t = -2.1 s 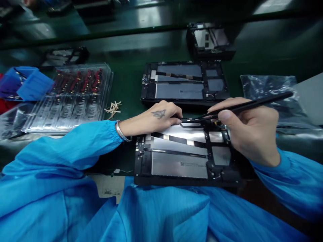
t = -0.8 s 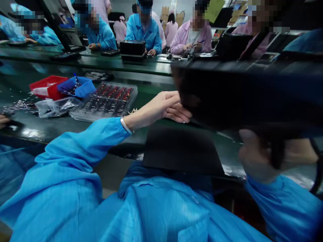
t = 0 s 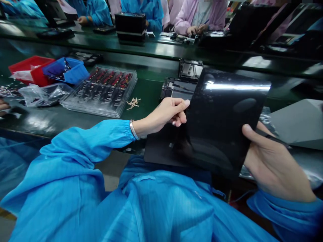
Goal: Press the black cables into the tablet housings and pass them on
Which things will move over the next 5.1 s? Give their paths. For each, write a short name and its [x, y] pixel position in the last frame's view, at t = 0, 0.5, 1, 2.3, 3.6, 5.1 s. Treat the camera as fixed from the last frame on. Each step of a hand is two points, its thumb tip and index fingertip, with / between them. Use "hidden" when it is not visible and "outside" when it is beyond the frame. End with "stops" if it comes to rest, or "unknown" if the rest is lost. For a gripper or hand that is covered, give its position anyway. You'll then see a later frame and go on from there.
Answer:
tablet housing with silver battery: [225, 121] [225, 121] [216, 122] [249, 92] [198, 137] [202, 67]
black tweezers: [270, 137] [270, 137] [262, 137] [279, 172] [203, 162] [203, 120]
left hand: [197, 98]/[182, 111] [197, 98]/[183, 111] [197, 99]/[184, 111] [190, 78]/[192, 97] [165, 124]/[155, 95] unknown
right hand: [242, 122]/[238, 115] [242, 121]/[239, 115] [237, 123]/[233, 118] [228, 148]/[236, 126] [190, 166]/[186, 157] [196, 122]/[191, 114]

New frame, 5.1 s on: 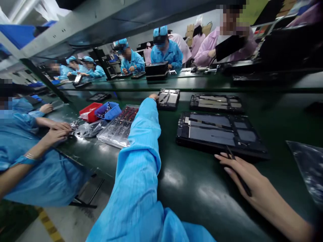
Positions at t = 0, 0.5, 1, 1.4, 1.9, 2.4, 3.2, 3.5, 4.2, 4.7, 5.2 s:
tablet housing with silver battery: hidden hidden hidden [215, 201] [218, 208] stops
black tweezers: [239, 171] hidden hidden hidden outside outside outside outside hidden hidden [255, 165]

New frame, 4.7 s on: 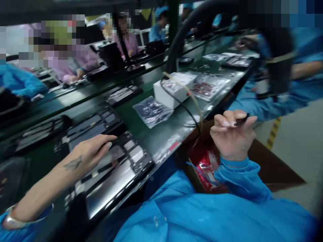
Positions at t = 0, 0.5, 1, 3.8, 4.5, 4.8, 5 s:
black tweezers: [240, 122] [99, 138] [108, 138] [73, 159] [80, 147] [84, 154] [84, 159]
thin black flex cable: hidden hidden hidden hidden [71, 165] [77, 166] [74, 174]
left hand: [115, 146]/[119, 139] [92, 165]/[101, 162] [92, 167]/[100, 165] outside/[4, 158] [71, 171]/[68, 167] [64, 167]/[67, 167] [49, 172]/[57, 174]
right hand: [258, 117]/[246, 117] [93, 148]/[94, 148] [105, 147]/[105, 148] [59, 164]/[74, 163] [65, 167]/[73, 165] [73, 164]/[74, 167] [75, 167]/[75, 169]

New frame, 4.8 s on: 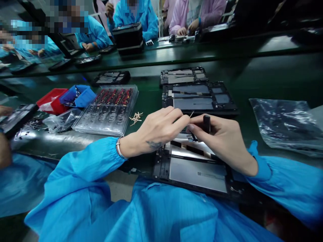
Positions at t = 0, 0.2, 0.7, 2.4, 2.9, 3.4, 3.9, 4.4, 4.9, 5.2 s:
black tweezers: [207, 124] [202, 128] [207, 119] hidden hidden [215, 136] [216, 122] [228, 125] [234, 141] [234, 139]
thin black flex cable: [192, 129] [184, 133] [189, 126] hidden hidden [178, 147] [182, 111] [193, 120] [205, 141] [206, 141]
left hand: [186, 123]/[182, 123] [171, 117]/[169, 121] [143, 116]/[147, 115] [118, 144]/[127, 139] [126, 173]/[129, 171] [172, 157]/[163, 145] [196, 118]/[198, 118] [185, 128]/[189, 120] [185, 132]/[187, 134] [188, 140]/[193, 136]

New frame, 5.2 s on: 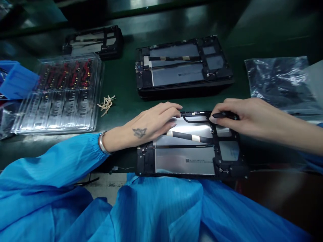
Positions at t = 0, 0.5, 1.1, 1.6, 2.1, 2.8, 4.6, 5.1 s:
tablet housing with silver battery: [191, 145] [191, 145] [191, 145] [191, 145] [191, 145] [191, 145] [212, 150] hidden
black tweezers: [225, 116] [224, 115] [226, 112] [223, 112] [230, 110] [222, 114] hidden hidden
left hand: [174, 125]/[180, 119] [178, 125]/[179, 122] [176, 126]/[178, 121] [175, 129]/[178, 121] [177, 127]/[184, 120] [177, 126]/[186, 118] [205, 93]/[217, 82] unknown
right hand: [211, 118]/[209, 118] [210, 118]/[207, 119] [208, 117]/[210, 120] [205, 118]/[211, 120] [207, 118]/[216, 120] [209, 117]/[214, 121] unknown

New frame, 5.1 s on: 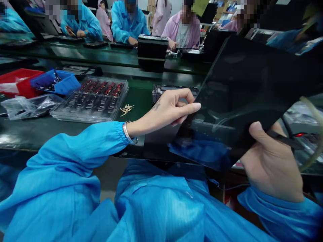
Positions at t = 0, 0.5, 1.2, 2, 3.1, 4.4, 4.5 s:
tablet housing with silver battery: [242, 104] [215, 123] [227, 108] [205, 131] [226, 87] [176, 145] [176, 145]
black tweezers: [283, 140] [251, 135] [271, 133] [242, 155] hidden [197, 120] [197, 120]
left hand: [210, 104]/[188, 110] [191, 104]/[178, 114] [191, 100]/[187, 106] [182, 124]/[187, 122] [179, 105]/[180, 105] [165, 125]/[169, 125] [165, 125]/[169, 126]
right hand: [248, 121]/[251, 116] [228, 125]/[228, 116] [245, 117]/[246, 106] [224, 140]/[228, 127] unknown

